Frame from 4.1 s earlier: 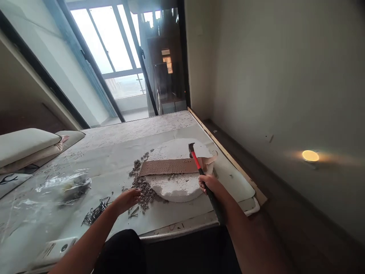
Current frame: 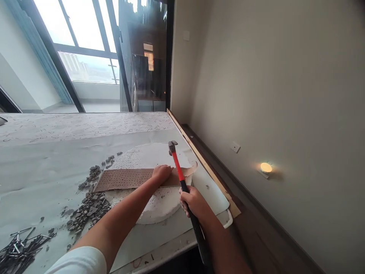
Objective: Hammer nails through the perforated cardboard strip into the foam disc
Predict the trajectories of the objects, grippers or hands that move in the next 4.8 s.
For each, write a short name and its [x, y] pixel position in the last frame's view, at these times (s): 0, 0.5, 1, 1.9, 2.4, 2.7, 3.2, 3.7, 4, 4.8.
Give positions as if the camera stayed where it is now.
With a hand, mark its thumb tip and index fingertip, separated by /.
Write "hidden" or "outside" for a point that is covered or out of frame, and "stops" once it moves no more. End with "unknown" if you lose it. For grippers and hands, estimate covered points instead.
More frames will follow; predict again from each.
red and black claw hammer: [185, 188] [184, 192] [183, 192] [181, 195] [182, 201] [181, 200] [183, 203] [186, 197] [191, 193] [184, 190]
left hand: [173, 169]/[170, 174] [172, 170]/[169, 174] [172, 170]/[169, 175] [113, 185]/[113, 188] [65, 232]/[67, 231] [71, 240]/[75, 238] [76, 260]/[76, 263] [75, 250]/[76, 252] [74, 253]/[75, 254] [151, 183]/[154, 188]
right hand: [179, 198]/[180, 197] [178, 198]/[181, 200] [179, 199]/[182, 199] [176, 204]/[179, 205] [177, 207]/[181, 207] [176, 208]/[179, 208] [178, 213]/[183, 211] [180, 204]/[184, 203] [185, 199]/[189, 200] [179, 197]/[183, 198]

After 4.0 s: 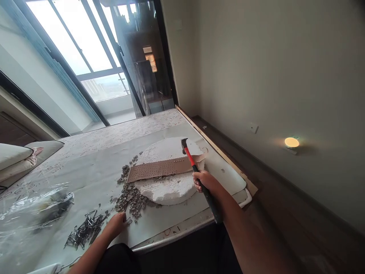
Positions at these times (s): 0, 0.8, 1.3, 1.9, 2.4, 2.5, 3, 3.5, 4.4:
red and black claw hammer: [197, 172] [190, 170] [196, 168] [205, 166] [204, 167] [204, 167] [203, 169] [197, 170] [194, 176]
metal nail: hidden [165, 171] [178, 154] [183, 154] [184, 155] [184, 154] [184, 155] [185, 158] hidden
left hand: [122, 223]/[123, 224] [164, 169]/[169, 173] [179, 151]/[176, 160] [185, 153]/[181, 160] [185, 153]/[181, 160] [185, 153]/[181, 159] [185, 154]/[181, 160] [185, 156]/[183, 161] unknown
right hand: [192, 178]/[196, 178] [187, 176]/[190, 177] [191, 176]/[194, 175] [201, 175]/[203, 173] [200, 176]/[201, 174] [200, 176]/[201, 174] [200, 178]/[201, 176] [193, 179]/[194, 177] [187, 182]/[190, 182]

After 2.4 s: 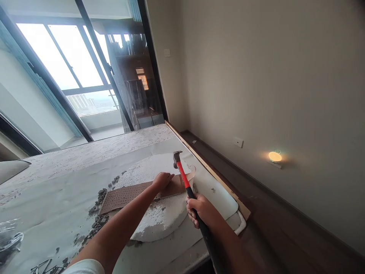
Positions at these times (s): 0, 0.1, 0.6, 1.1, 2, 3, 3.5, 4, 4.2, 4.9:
red and black claw hammer: [191, 195] [191, 194] [190, 197] [184, 199] [181, 205] [181, 196] stops
metal nail: [172, 176] [172, 175] [173, 176] [173, 179] hidden [172, 178] [173, 179] [172, 179] [167, 179] [161, 177]
right hand: [187, 207]/[189, 204] [187, 207]/[189, 203] [187, 210]/[188, 206] [179, 210]/[181, 207] [173, 214]/[176, 213] [177, 208]/[180, 207] stops

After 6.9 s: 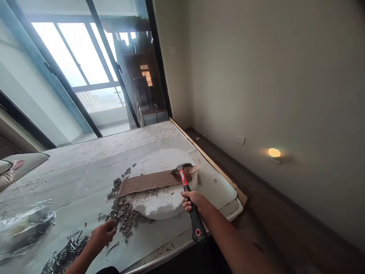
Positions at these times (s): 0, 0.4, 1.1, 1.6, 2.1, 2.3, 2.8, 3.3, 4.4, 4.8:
red and black claw hammer: [188, 193] [194, 185] [202, 180] [200, 180] [200, 180] [199, 180] [199, 180] [199, 183] [196, 185] [194, 187]
metal nail: hidden [155, 189] [179, 163] [180, 166] [181, 166] [181, 166] [181, 167] [182, 168] [181, 169] hidden
left hand: [118, 228]/[117, 228] [156, 187]/[155, 191] [179, 162]/[177, 168] [181, 163]/[179, 169] [183, 164]/[179, 170] [182, 164]/[179, 170] [182, 165]/[180, 171] [183, 166]/[181, 172] [182, 169]/[181, 175] unknown
right hand: [181, 193]/[184, 195] [185, 190]/[189, 187] [195, 183]/[198, 182] [194, 183]/[197, 181] [194, 184]/[197, 182] [194, 184]/[196, 182] [192, 185]/[195, 182] [194, 188]/[196, 188] [193, 193]/[193, 191] [194, 194]/[193, 193]

